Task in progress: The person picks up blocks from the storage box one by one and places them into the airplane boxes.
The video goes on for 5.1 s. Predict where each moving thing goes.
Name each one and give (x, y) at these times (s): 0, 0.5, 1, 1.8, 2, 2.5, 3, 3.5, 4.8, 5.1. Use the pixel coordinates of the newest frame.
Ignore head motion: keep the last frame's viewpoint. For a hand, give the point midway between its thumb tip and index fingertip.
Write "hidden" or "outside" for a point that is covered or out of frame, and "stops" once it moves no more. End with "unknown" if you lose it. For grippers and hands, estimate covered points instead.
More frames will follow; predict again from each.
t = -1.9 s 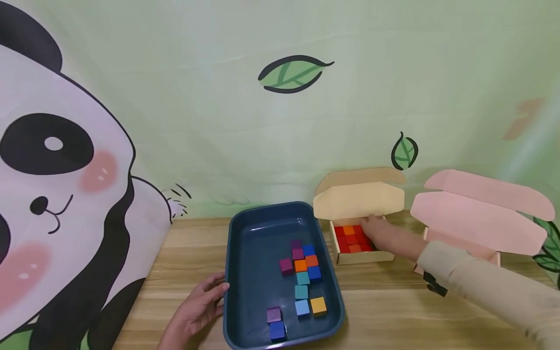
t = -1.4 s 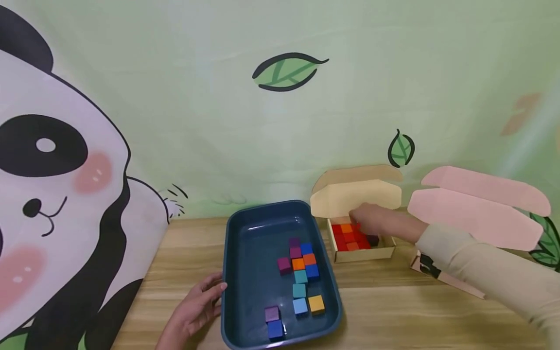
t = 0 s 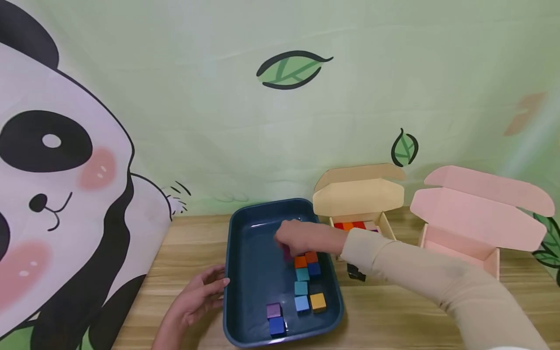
magenta block: (287, 253) (332, 232) (370, 231) hidden hidden hidden (377, 244) stops
dark purple block: (296, 242) (296, 242) (296, 242) (296, 242) (296, 242) (296, 242) (296, 242) (296, 242) hidden (300, 229)
right hand: (283, 248) (326, 227) (359, 225) unknown

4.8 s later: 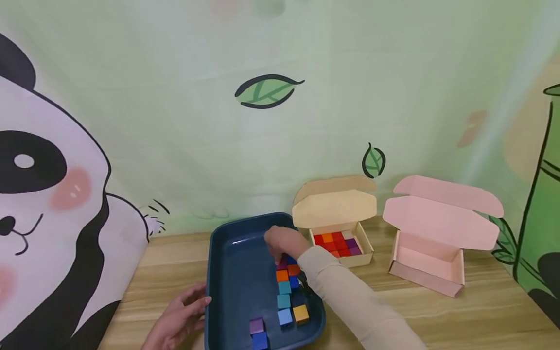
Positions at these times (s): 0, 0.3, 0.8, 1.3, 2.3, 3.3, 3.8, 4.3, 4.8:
dark purple block: hidden (282, 240) (326, 222) (386, 226) (410, 247) (407, 256) (402, 258) (396, 256) (396, 256)
right hand: (272, 253) (277, 237) (317, 225) (372, 228) (394, 238) (390, 248) (392, 249) (387, 246) (386, 244)

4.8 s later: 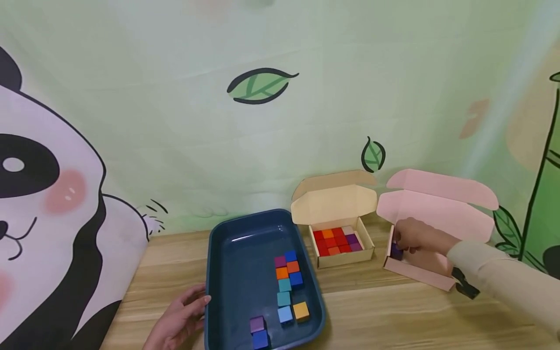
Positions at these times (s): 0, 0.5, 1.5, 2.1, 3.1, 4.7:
magenta block: (280, 262) (280, 262) hidden (276, 260) (338, 235) hidden
right hand: (387, 240) (357, 220) (273, 258) (275, 261) (330, 233) unknown

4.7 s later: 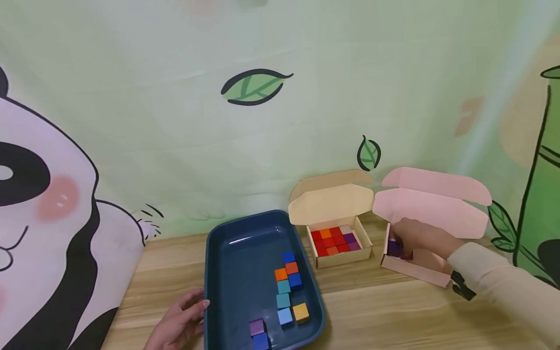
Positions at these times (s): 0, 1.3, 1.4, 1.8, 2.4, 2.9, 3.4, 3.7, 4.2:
blue block: (289, 258) (289, 258) (289, 258) (289, 258) hidden hidden (277, 251) (288, 240) (311, 235)

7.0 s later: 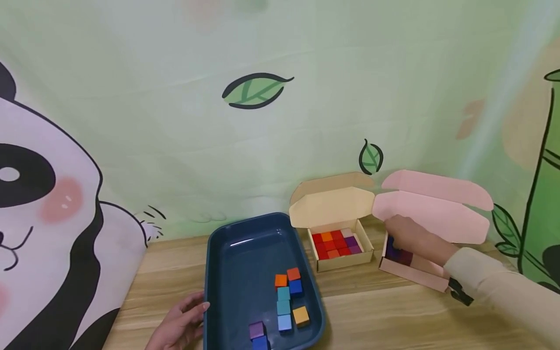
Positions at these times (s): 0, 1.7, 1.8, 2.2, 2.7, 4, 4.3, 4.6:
light purple block: (256, 330) (256, 330) (256, 330) (256, 330) (256, 330) (261, 326) (268, 302) (287, 282)

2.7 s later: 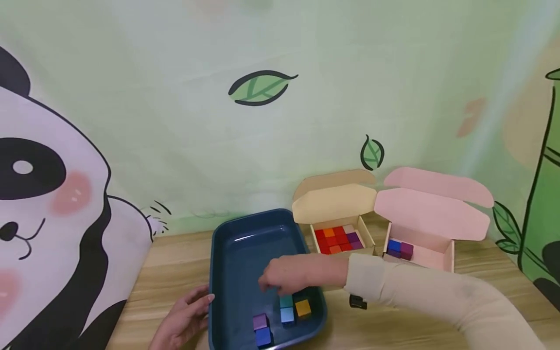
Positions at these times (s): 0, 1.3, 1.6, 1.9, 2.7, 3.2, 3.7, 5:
light purple block: (260, 322) (264, 319) (271, 295) (290, 276) (351, 237) (384, 233) (402, 229) (394, 238)
right hand: (270, 283) (265, 312) (269, 289) (286, 271) (343, 236) (374, 229) (381, 227) (382, 231)

